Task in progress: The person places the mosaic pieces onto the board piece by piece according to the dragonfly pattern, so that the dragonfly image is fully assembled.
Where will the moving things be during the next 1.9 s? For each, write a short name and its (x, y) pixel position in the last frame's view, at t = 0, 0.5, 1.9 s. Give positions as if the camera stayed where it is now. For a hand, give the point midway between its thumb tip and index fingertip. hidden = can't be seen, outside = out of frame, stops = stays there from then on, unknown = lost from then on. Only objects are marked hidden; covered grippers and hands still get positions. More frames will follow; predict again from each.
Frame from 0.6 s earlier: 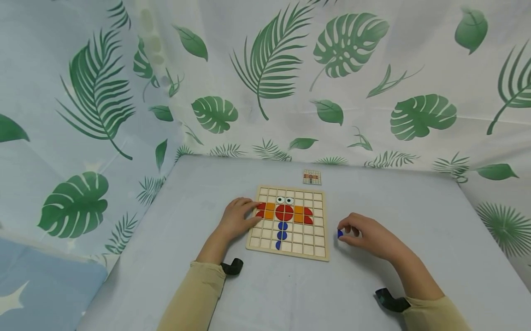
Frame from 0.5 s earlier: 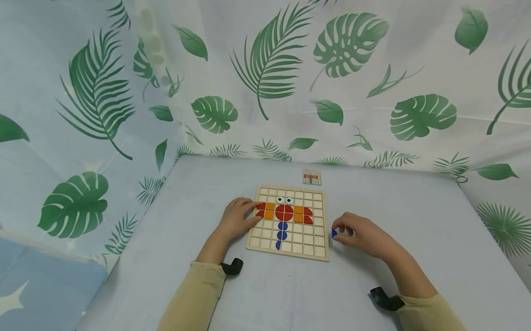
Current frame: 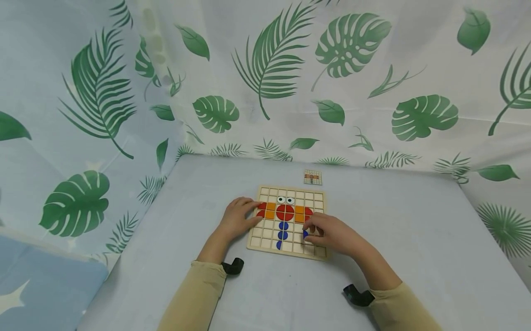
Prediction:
blue semicircle mosaic piece: (305, 234) (289, 242) hidden
right hand: (313, 236) (297, 244) unknown

